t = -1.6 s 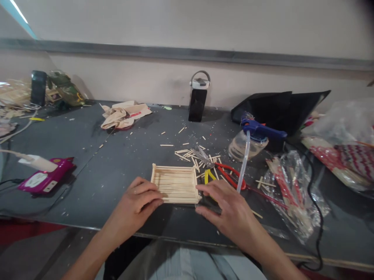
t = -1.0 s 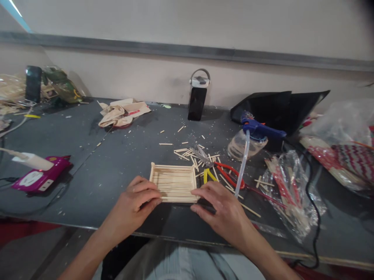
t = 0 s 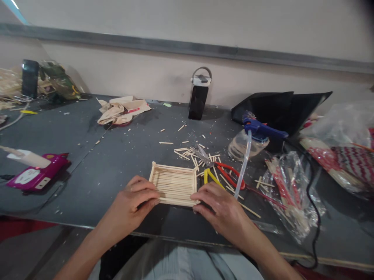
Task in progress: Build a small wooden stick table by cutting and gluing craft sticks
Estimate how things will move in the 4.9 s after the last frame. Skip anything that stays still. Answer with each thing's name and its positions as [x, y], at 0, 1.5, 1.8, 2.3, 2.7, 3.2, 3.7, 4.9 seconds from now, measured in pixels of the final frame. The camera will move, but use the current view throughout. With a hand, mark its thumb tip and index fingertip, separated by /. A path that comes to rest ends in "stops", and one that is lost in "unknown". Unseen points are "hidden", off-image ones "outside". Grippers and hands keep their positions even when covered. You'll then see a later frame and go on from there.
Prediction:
small wooden stick table: [174, 184] [173, 184] [174, 185] [174, 185] [171, 186] [174, 173] [172, 169] [169, 169]
left hand: [157, 198]/[161, 200] [156, 197]/[161, 201] [156, 197]/[161, 201] [156, 198]/[161, 198] [144, 204]/[150, 190] [151, 171]/[152, 174] [146, 163]/[150, 169] [149, 166]/[146, 176]
right hand: [197, 202]/[191, 202] [196, 202]/[190, 204] [195, 201]/[190, 203] [196, 205]/[189, 197] [196, 204]/[189, 198] [198, 164]/[193, 163] [196, 153]/[191, 161] [191, 151]/[187, 158]

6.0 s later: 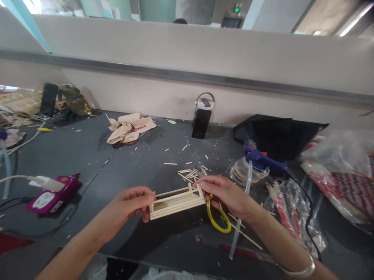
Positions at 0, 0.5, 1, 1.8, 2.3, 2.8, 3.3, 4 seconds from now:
small wooden stick table: [176, 202] [177, 202] [174, 196] [176, 207] [176, 212] [177, 210] [175, 219] [175, 221]
left hand: [155, 197]/[155, 205] [156, 203]/[156, 209] [149, 186]/[151, 200] [154, 210]/[156, 210] [156, 214]/[154, 217] [159, 233]/[162, 236] [154, 251]/[159, 244] [152, 247]/[158, 251]
right hand: [197, 183]/[193, 189] [194, 183]/[193, 186] [195, 185]/[190, 183] [198, 196]/[194, 194] [204, 210]/[197, 203] [204, 220]/[199, 212] [200, 238]/[197, 236] [202, 237]/[200, 243]

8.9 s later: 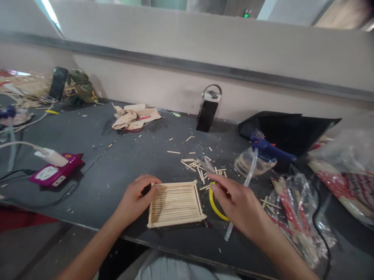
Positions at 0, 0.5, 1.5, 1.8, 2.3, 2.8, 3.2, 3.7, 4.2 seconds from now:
small wooden stick table: [175, 205] [173, 193] [163, 148] [156, 159] [148, 180] [150, 179] [159, 179] stops
left hand: [159, 185]/[162, 185] [157, 174]/[158, 169] [144, 124]/[161, 127] [134, 126]/[150, 125] [114, 164]/[128, 155] [129, 170]/[130, 166] [140, 180]/[134, 171] [161, 161]/[161, 157] [168, 166]/[168, 165]
right hand: [212, 187]/[205, 178] [199, 190]/[188, 188] [187, 158]/[181, 147] [179, 171]/[171, 168] [181, 173]/[173, 168] [177, 181]/[170, 179] [174, 177]/[175, 163] [176, 174]/[181, 159] [183, 173]/[178, 167]

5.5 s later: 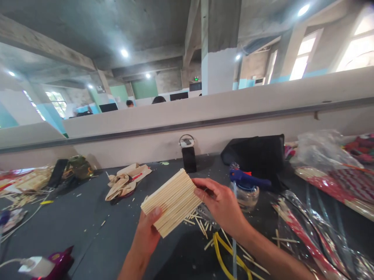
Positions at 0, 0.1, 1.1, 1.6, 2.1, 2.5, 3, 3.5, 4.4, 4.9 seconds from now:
small wooden stick table: [172, 202] [171, 204] [169, 203] [177, 212] [177, 213] [179, 214] [180, 217] [181, 218] [163, 208] [163, 208]
left hand: [162, 206]/[165, 188] [162, 210]/[165, 191] [161, 204]/[165, 194] [165, 212]/[172, 201] [166, 213]/[171, 202] [168, 215]/[169, 198] [169, 218]/[171, 200] [170, 219]/[172, 201] [148, 211]/[154, 193] [147, 211]/[154, 192]
right hand: [196, 188]/[188, 183] [194, 189]/[188, 185] [183, 203]/[184, 180] [193, 186]/[190, 180] [219, 165]/[221, 175] [197, 184]/[197, 189] [201, 187]/[201, 194] [206, 188]/[206, 193] [236, 241]/[219, 221] [234, 242]/[220, 224]

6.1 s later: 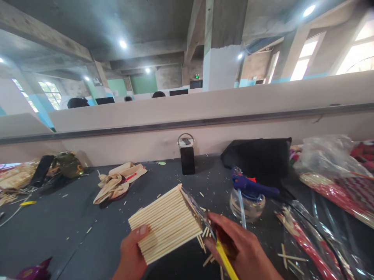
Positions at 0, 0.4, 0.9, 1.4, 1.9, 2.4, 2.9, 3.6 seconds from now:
small wooden stick table: [165, 224] [166, 226] [167, 227] [166, 226] [166, 224] [168, 226] [166, 262] [177, 219]
scissors with red and yellow handles: [213, 234] [212, 235] [213, 237] [218, 236] [214, 238] [219, 229] [196, 252] [228, 217]
left hand: [149, 228]/[155, 223] [148, 231]/[155, 219] [148, 232]/[157, 218] [148, 232]/[157, 224] [150, 233]/[159, 208] [160, 239]/[161, 218] unknown
right hand: [209, 239]/[205, 219] [211, 243]/[204, 222] [215, 244]/[205, 222] [215, 240]/[207, 227] [215, 244]/[204, 227] [208, 224]/[203, 204] [192, 255]/[179, 226] [199, 220]/[203, 191]

